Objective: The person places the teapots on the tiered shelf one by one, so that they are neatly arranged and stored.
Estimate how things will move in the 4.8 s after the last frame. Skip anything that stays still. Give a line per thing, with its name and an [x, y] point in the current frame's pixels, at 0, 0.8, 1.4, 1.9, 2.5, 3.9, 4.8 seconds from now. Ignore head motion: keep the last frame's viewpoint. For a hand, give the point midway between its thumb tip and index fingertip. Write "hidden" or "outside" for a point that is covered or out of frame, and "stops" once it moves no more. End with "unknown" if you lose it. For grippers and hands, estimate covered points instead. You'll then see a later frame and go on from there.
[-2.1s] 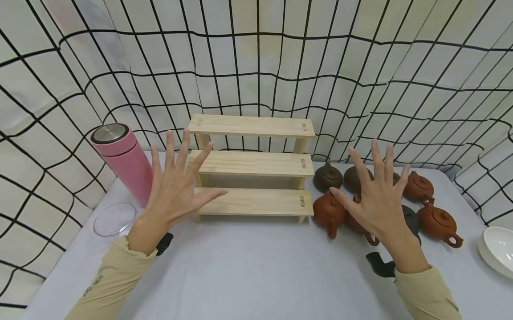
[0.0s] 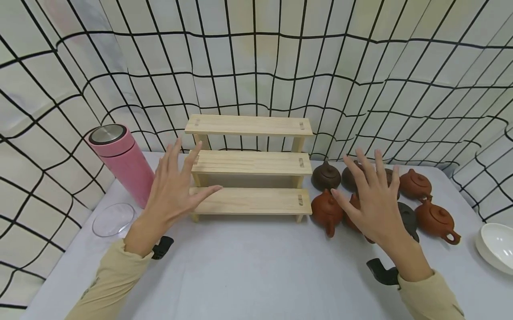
round red clay teapot: [326, 210] [326, 210] [326, 210] [326, 210] [327, 209] [331, 208] [268, 156]
left hand: [202, 164] [189, 156] [189, 154] [189, 154] [185, 155] stops
right hand: [329, 174] [324, 206] [325, 230] [316, 231] [312, 231] [321, 232] [266, 185]

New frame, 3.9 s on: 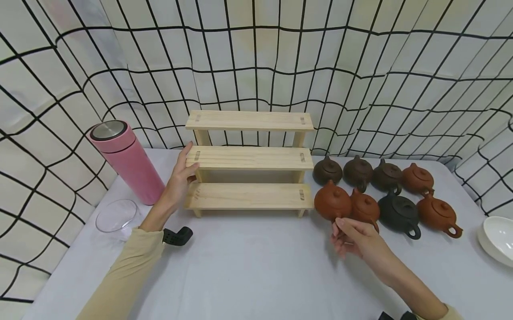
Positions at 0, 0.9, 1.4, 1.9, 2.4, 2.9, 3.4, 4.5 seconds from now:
round red clay teapot: [332, 203] [268, 152] [228, 123] [217, 107] [209, 103] [214, 106] stops
right hand: [322, 226] [266, 180] [224, 147] [209, 127] [198, 122] [199, 123] [194, 123] [241, 177]

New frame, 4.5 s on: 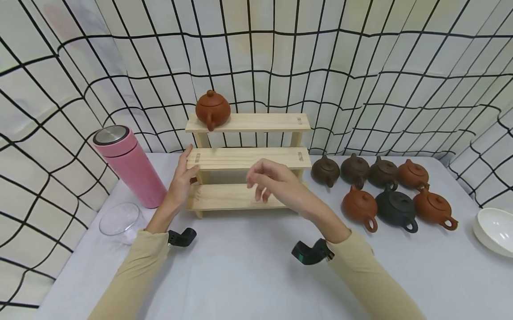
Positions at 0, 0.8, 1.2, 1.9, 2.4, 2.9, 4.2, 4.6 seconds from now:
round red clay teapot: [359, 205] [359, 205] [359, 205] [359, 205] [358, 204] [357, 204] [318, 154] [289, 130]
right hand: [241, 178] [331, 222] [370, 214] [361, 225] [357, 228] [356, 228] [321, 185] [291, 157]

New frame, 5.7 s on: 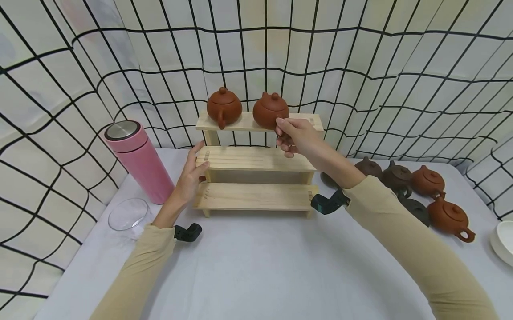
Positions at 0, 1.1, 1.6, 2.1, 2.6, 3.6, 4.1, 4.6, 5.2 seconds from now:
right hand: [267, 129] [252, 127] [253, 125] [277, 148] [325, 184] [420, 225] [404, 234] [402, 233] [408, 232]

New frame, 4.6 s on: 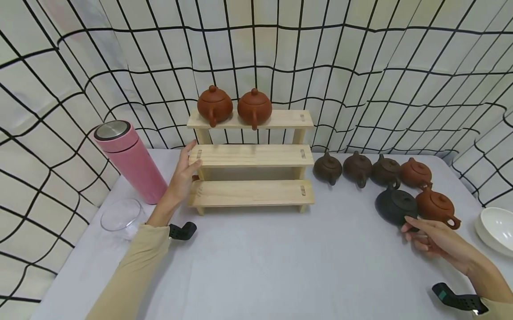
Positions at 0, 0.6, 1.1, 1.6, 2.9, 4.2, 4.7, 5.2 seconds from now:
black clay teapot: [396, 206] [394, 205] [394, 207] [388, 179] [299, 112] [292, 110] stops
right hand: [392, 224] [397, 224] [403, 222] [396, 201] [302, 124] [284, 122] [306, 139] [360, 180]

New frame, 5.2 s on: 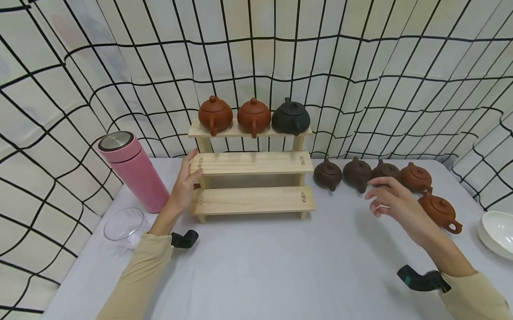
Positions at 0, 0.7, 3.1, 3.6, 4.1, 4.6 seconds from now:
squat red clay teapot: [438, 210] [438, 210] [420, 191] [330, 173] [239, 172] [221, 162]
right hand: [360, 185] [453, 219] [417, 209] [346, 194] [257, 186] [231, 172]

